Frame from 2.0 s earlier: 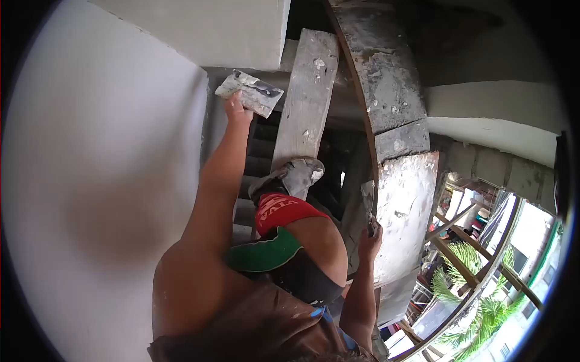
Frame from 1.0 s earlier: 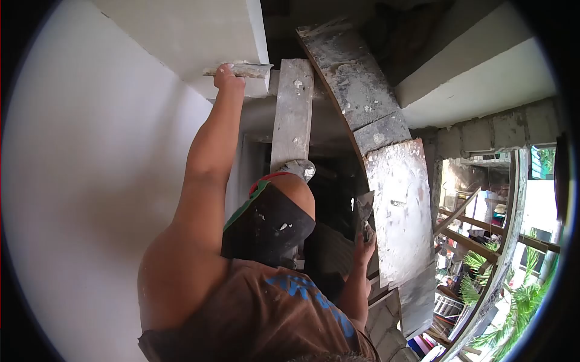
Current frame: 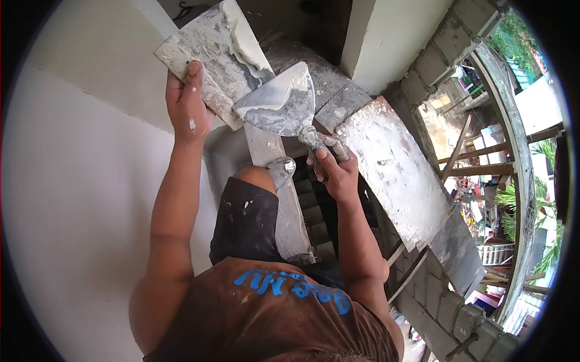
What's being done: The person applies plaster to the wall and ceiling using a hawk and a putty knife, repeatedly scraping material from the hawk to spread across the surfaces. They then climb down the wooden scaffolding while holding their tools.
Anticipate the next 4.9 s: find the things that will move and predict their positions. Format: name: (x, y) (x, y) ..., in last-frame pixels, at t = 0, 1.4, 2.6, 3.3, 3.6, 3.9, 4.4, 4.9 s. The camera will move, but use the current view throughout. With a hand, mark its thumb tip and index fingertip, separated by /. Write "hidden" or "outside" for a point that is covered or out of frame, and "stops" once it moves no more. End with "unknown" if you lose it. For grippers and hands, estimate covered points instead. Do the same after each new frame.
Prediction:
rectangular plastering trowel: (216, 62) (213, 139) (140, 81) (208, 65) (228, 98) (214, 118) (196, 143) (197, 142)
wide metal putty knife: (285, 107) (337, 171) (335, 170) (258, 88) (277, 57) (253, 93) (308, 151) (330, 155)
left hand: (193, 64)/(192, 48) (201, 140)/(201, 142) (124, 80)/(126, 81) (191, 75)/(191, 62) (216, 88)/(217, 80) (194, 108)/(203, 100) (183, 145)/(184, 146) (188, 143)/(188, 145)
right hand: (321, 149)/(316, 136) (347, 188)/(349, 180) (343, 194)/(346, 185) (288, 120)/(285, 112) (290, 103)/(296, 86) (281, 110)/(274, 101) (323, 166)/(323, 158) (343, 172)/(344, 163)

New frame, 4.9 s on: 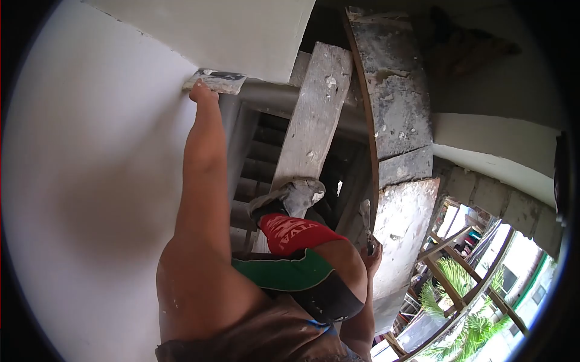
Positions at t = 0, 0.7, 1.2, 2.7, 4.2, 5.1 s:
rectangular plastering trowel: (215, 81) (186, 53) (175, 70) (213, 97) (140, 61) (292, 120)
wide metal putty knife: (366, 217) (357, 228) (345, 230) (346, 215) (343, 221) (360, 190)
left hand: (201, 77)/(199, 78) (172, 42)/(168, 40) (192, 81)/(175, 68) (209, 91)/(207, 86) (154, 61)/(140, 49) (275, 110)/(278, 86)
right hand: (367, 248)/(372, 238) (353, 255)/(360, 246) (342, 257)/(349, 248) (344, 242)/(350, 234) (338, 247)/(343, 239) (367, 232)/(366, 218)

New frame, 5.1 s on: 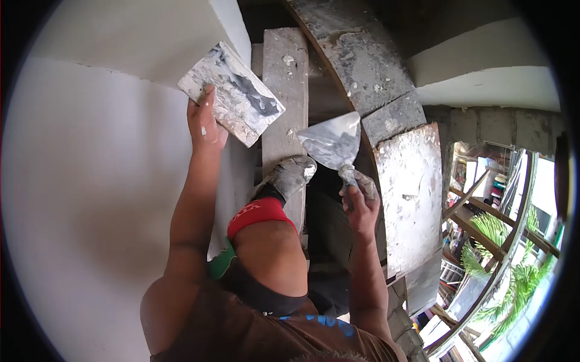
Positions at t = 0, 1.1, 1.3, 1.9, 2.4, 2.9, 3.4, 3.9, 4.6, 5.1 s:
rectangular plastering trowel: (233, 93) (252, 101) (229, 127) (81, 64) (56, 85) (128, 79) (138, 75) (126, 76) (290, 137) (352, 179)
wide metal putty knife: (334, 145) (286, 109) (301, 94) (323, 146) (321, 142) (330, 149) (349, 159) (337, 153) (439, 211) (412, 207)
left hand: (212, 88)/(214, 71) (238, 100)/(248, 89) (208, 124)/(216, 103) (94, 60)/(84, 56) (66, 78)/(55, 80) (140, 82)/(127, 76) (152, 72)/(137, 68) (141, 74)/(127, 70) (280, 125)/(282, 116) (355, 164)/(357, 162)
right hand: (355, 186)/(353, 173) (322, 137)/(322, 127) (329, 129)/(331, 117) (336, 177)/(342, 167) (332, 177)/(338, 167) (337, 181)/(343, 172) (351, 192)/(355, 184) (343, 184)/(347, 175) (438, 224)/(439, 222) (414, 229)/(416, 225)

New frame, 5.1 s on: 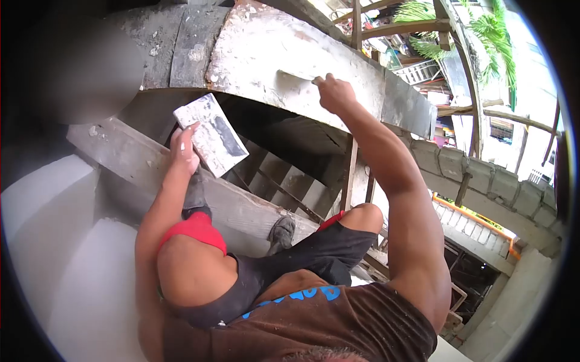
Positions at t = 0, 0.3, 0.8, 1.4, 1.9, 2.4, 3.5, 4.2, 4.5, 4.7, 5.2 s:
rectangular plastering trowel: (212, 135) (190, 151) (265, 137) (235, 120) (167, 128) (182, 153) (156, 134) (97, 160) (133, 167) (120, 169) (92, 183)
wide metal putty knife: (297, 79) (305, 43) (280, 103) (266, 132) (359, 88) (284, 68) (185, 146) (169, 141) (129, 112) (142, 65) (164, 71)
left hand: (196, 124)/(200, 118) (171, 143)/(177, 133) (255, 129)/(262, 125) (212, 112)/(228, 104) (126, 128)/(148, 106) (152, 151)/(174, 131) (136, 132)/(153, 115) (74, 179)/(75, 159) (120, 174)/(111, 154) (83, 175)/(92, 153) (60, 199)/(62, 171)
right hand: (323, 92)/(322, 86) (325, 49)/(323, 48) (302, 124)/(302, 119) (301, 161)/(297, 146) (358, 99)/(360, 85) (304, 65)/(304, 64) (232, 160)/(221, 148) (213, 157)/(206, 151) (184, 141)/(171, 133) (185, 135)/(178, 105) (200, 106)/(194, 88)

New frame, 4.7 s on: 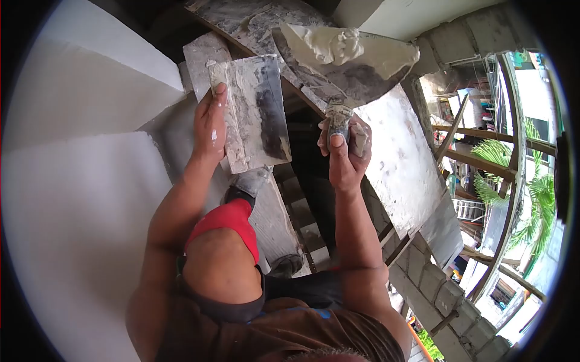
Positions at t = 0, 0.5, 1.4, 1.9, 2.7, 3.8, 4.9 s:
rectangular plastering trowel: (251, 113) (221, 98) (136, 129) (105, 110) hidden (130, 168) (48, 124)
wide metal putty knife: (344, 68) (331, 80) (310, 147) (340, 164) (345, 173) (328, 105) (328, 180)
left hand: (222, 85)/(234, 79) (181, 77)/(201, 62) (122, 138)/(122, 132) (87, 120)/(88, 117) unknown
right hand: (336, 138)/(341, 115) (334, 126)/(342, 111) (329, 171)/(327, 178) (352, 189)/(349, 194) (379, 249)/(366, 217) (358, 146)/(366, 130) (337, 208)/(341, 200)

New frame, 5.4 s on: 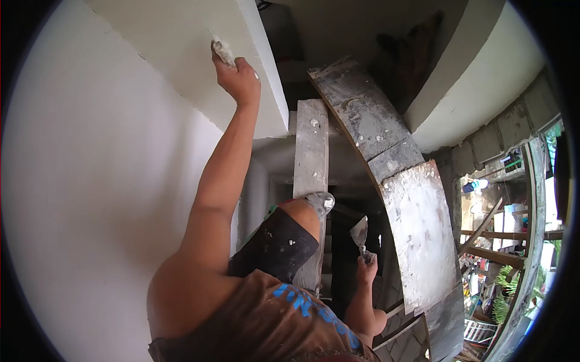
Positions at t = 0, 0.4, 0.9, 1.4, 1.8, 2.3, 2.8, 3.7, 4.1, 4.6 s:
rectangular plastering trowel: (224, 54) (270, 53) (226, 43) (256, 95) (295, 131) (339, 161) (312, 147) (279, 127) (269, 101) (241, 42)
wide metal putty knife: (360, 235) (359, 233) (361, 238) (360, 238) (340, 174) (366, 128) (353, 150) (360, 217) (360, 224) (364, 224)
left hand: (240, 60)/(221, 45) (284, 60)/(267, 39) (233, 48)/(241, 23) (261, 102)/(270, 86) (281, 120)/(285, 110) (333, 156)/(337, 149) (295, 126)/(309, 124) (267, 122)/(261, 120) (254, 93)/(253, 94) (206, 31)/(214, 31)
right hand: (361, 258)/(365, 254) (360, 257)/(364, 254) (362, 260)/(365, 257) (360, 261)/(364, 259) (353, 208)/(350, 204) (375, 169)/(369, 169) (371, 179)/(375, 169) (362, 240)/(367, 235) (360, 250)/(366, 245) (362, 253)/(369, 248)

